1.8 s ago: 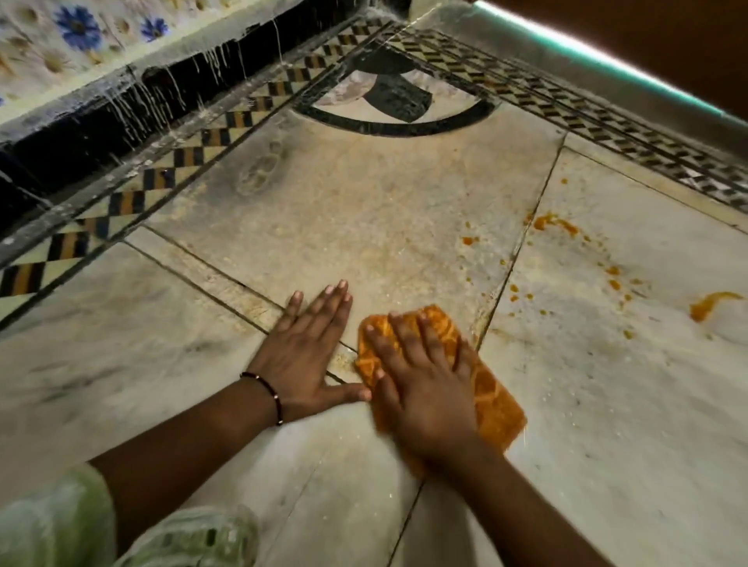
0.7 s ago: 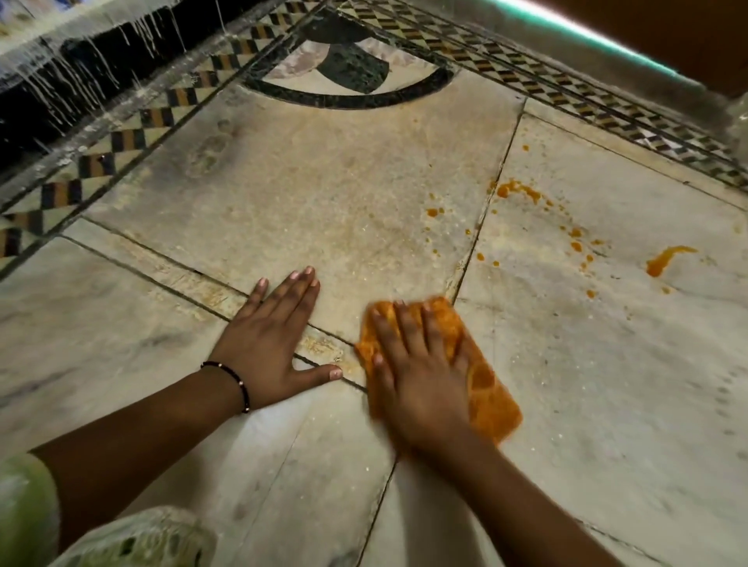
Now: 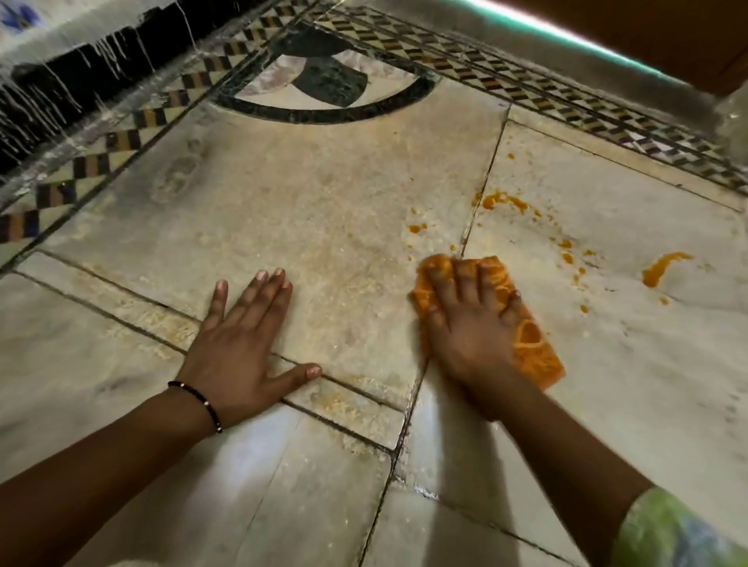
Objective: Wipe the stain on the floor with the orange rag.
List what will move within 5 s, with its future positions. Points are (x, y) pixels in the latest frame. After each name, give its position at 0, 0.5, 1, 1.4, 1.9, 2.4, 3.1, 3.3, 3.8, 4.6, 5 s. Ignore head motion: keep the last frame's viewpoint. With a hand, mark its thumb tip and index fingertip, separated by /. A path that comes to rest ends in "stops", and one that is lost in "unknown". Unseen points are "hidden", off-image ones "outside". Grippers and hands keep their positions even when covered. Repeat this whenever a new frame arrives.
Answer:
orange rag: (484, 327) (442, 369) (415, 320) (453, 269) (447, 215) (399, 203) (488, 322) (615, 382) (659, 463) (681, 366) (717, 489)
left hand: (320, 362)/(288, 285) (307, 302)/(268, 244) (307, 302)/(270, 245) (307, 305)/(271, 246) (310, 304)/(275, 244) (306, 306)/(269, 242) (318, 295)/(278, 235) (446, 304)/(399, 239) (548, 361)/(505, 297) (506, 368)/(470, 313) (633, 391)/(587, 324)
right hand: (424, 299)/(431, 259) (373, 360)/(380, 309) (359, 352)/(352, 300) (402, 261)/(410, 220) (408, 203)/(413, 169) (354, 193)/(355, 159) (439, 333)/(423, 286) (560, 374)/(548, 328) (603, 464)/(579, 407) (638, 325)/(648, 286) (648, 466)/(650, 396)

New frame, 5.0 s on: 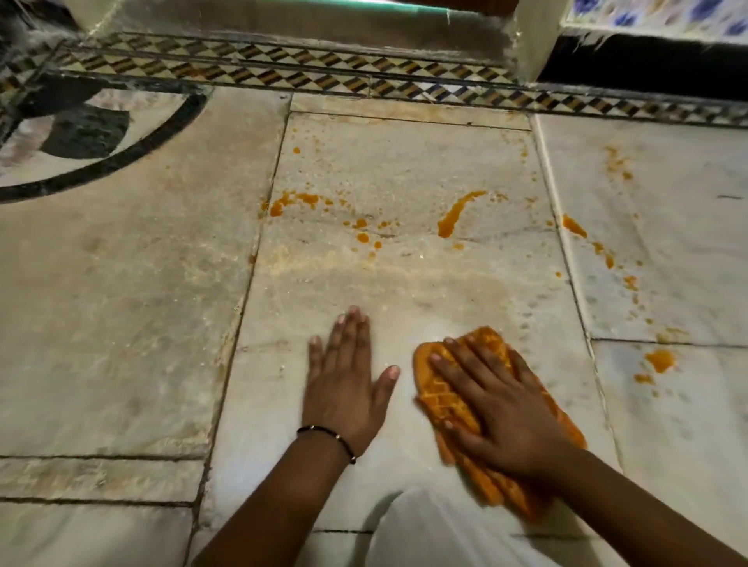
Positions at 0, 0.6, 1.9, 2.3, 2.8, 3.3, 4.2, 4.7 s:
orange rag: (496, 419) (539, 398) (712, 454) (658, 422) (613, 353) (595, 317) (642, 328) (664, 363)
left hand: (392, 364)/(362, 308) (454, 381)/(427, 331) (531, 344)/(508, 291) (529, 344)/(505, 296) (526, 346)/(505, 296) (527, 346)/(506, 295) stops
right hand: (443, 419)/(438, 352) (481, 376)/(496, 314) (674, 408)/(686, 367) (616, 393)/(616, 345) (571, 321)/(577, 281) (559, 281)/(563, 248) (608, 284)/(621, 255) (618, 345)/(610, 302)

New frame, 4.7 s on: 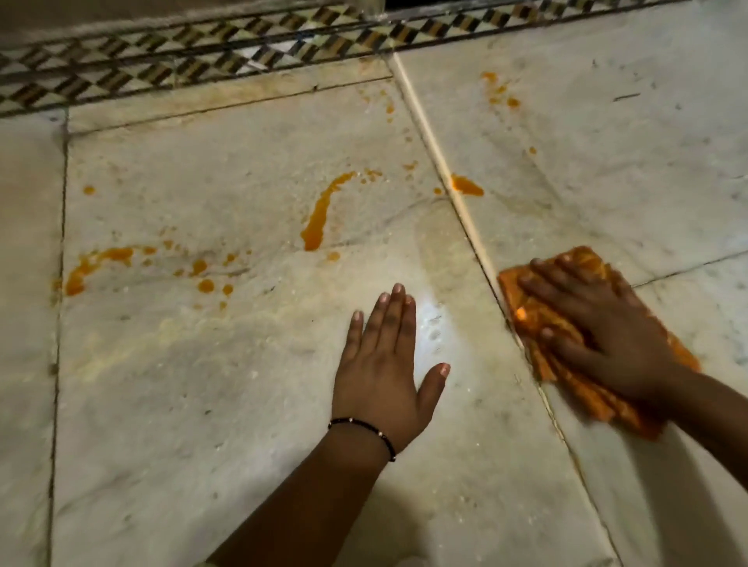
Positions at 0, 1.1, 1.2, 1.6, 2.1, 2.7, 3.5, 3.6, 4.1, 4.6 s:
orange rag: (593, 337) (574, 267) (553, 230) (546, 292) (521, 313) (531, 295) (614, 321) (601, 269) (575, 303) (520, 331)
left hand: (441, 358)/(406, 297) (446, 326)/(406, 262) (445, 326)/(405, 261) (447, 327)/(407, 261) (447, 327)/(406, 260) (448, 328)/(406, 261) (446, 326)/(404, 261) (447, 325)/(405, 260) (448, 327)/(406, 258) (404, 359)/(347, 283)
right hand: (539, 328)/(520, 275) (523, 241)/(531, 196) (499, 197)/(513, 162) (493, 282)/(486, 230) (461, 303)/(457, 249) (479, 281)/(469, 233) (556, 286)/(561, 242) (549, 229)/(563, 195) (525, 279)/(509, 238) (467, 329)/(443, 286)

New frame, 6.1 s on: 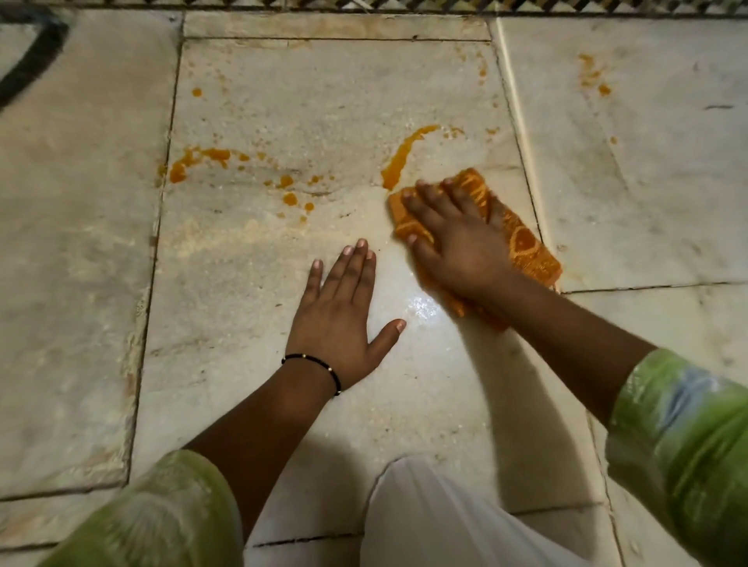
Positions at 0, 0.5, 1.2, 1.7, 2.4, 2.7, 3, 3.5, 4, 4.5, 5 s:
orange rag: (472, 246) (552, 250) (473, 242) (466, 239) (438, 251) (453, 349) (418, 331) (214, 253) (186, 258) (103, 223) (69, 118)
left hand: (400, 313)/(367, 249) (401, 311)/(367, 249) (400, 311)/(366, 249) (341, 340)/(308, 267) (344, 337)/(321, 264) (127, 337)/(142, 267) (36, 300)/(31, 222) (15, 242)/(5, 197) (27, 252)/(5, 194) outside outside
right hand: (409, 232)/(409, 188) (491, 220)/(495, 182) (409, 230)/(407, 190) (398, 231)/(398, 192) (361, 249)/(373, 195) (412, 402)/(369, 352) (371, 371)/(333, 321) (165, 246)/(169, 195) (126, 251)/(127, 195) (38, 245)/(25, 210) outside

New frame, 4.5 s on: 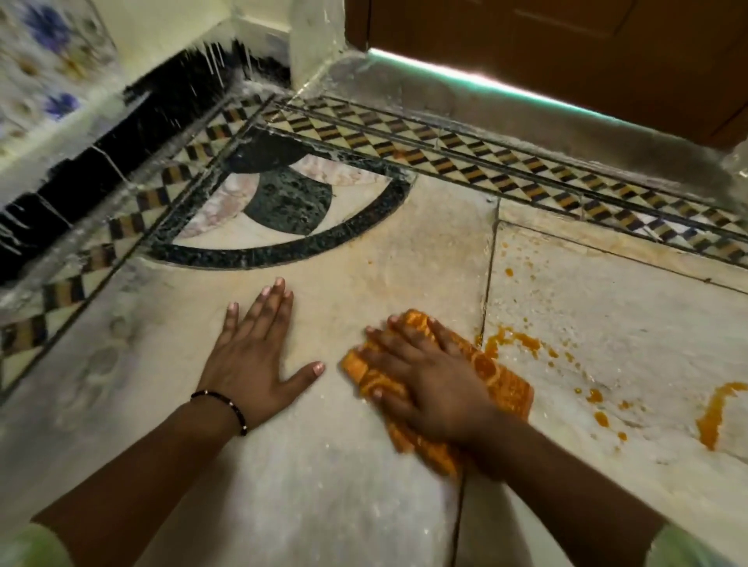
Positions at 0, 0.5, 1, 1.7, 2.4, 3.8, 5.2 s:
orange rag: (438, 388) (407, 266) (401, 266) (408, 294) (518, 395) (582, 431) (600, 460)
left hand: (321, 359)/(289, 288) (323, 357)/(289, 293) (323, 356)/(289, 293) (321, 353)/(287, 290) (412, 386)/(387, 320) (412, 391)/(388, 316) (459, 357)/(436, 284)
right hand: (378, 389)/(362, 342) (350, 243)/(351, 215) (344, 240)/(348, 214) (353, 258)/(369, 225) (452, 363)/(449, 317) (676, 347)/(644, 332) (536, 457)/(544, 391)

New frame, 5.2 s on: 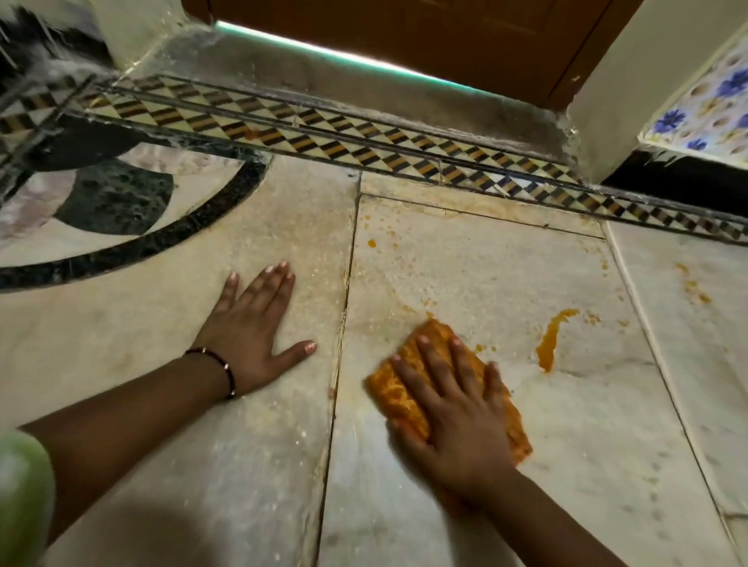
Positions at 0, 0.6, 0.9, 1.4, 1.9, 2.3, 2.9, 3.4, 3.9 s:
orange rag: (446, 403) (469, 347) (390, 293) (397, 234) (371, 217) (447, 247) (442, 293) (540, 378) (635, 401)
left hand: (315, 335)/(291, 265) (317, 335)/(289, 273) (316, 337)/(289, 274) (325, 302)/(290, 233) (327, 302)/(290, 235) (327, 302)/(292, 237) (317, 291)/(291, 239) (343, 311)/(313, 252) (472, 352)/(446, 292)
right hand: (393, 414)/(399, 351) (426, 337)/(427, 293) (340, 294)/(341, 249) (350, 221)/(359, 191) (323, 213)/(328, 176) (401, 244)/(404, 206) (389, 297)/(390, 252) (493, 390)/(480, 334) (588, 407)/(573, 353)

